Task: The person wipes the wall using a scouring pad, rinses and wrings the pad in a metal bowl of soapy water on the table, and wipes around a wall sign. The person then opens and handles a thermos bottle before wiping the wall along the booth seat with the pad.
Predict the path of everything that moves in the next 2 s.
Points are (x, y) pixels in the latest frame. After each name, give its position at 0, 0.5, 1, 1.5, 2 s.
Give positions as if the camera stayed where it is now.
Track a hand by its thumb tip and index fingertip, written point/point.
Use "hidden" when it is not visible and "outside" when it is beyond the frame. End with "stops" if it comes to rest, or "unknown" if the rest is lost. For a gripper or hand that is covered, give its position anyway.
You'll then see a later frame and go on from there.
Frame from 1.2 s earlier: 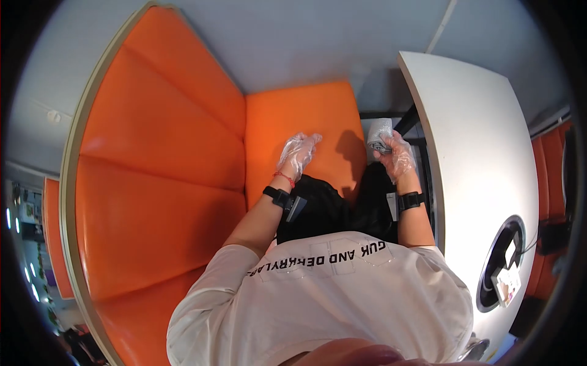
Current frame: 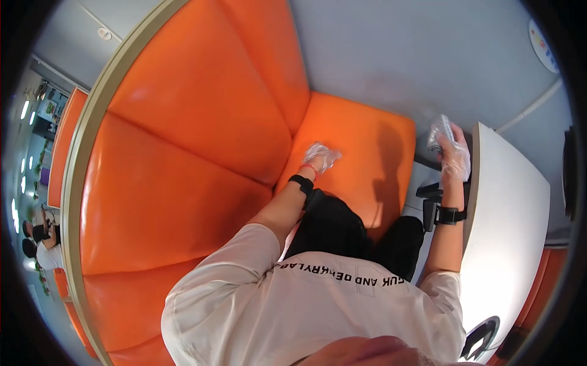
gray scouring pad: (438, 134) (325, 10) (322, 20) (306, 11) hidden
left hand: (338, 160)/(327, 159) (318, 171)/(305, 169) stops
right hand: (442, 133)/(446, 124) (339, 17)/(333, 11) (326, 47)/(322, 42) (309, 21)/(312, 24) (297, 23)/(297, 20)

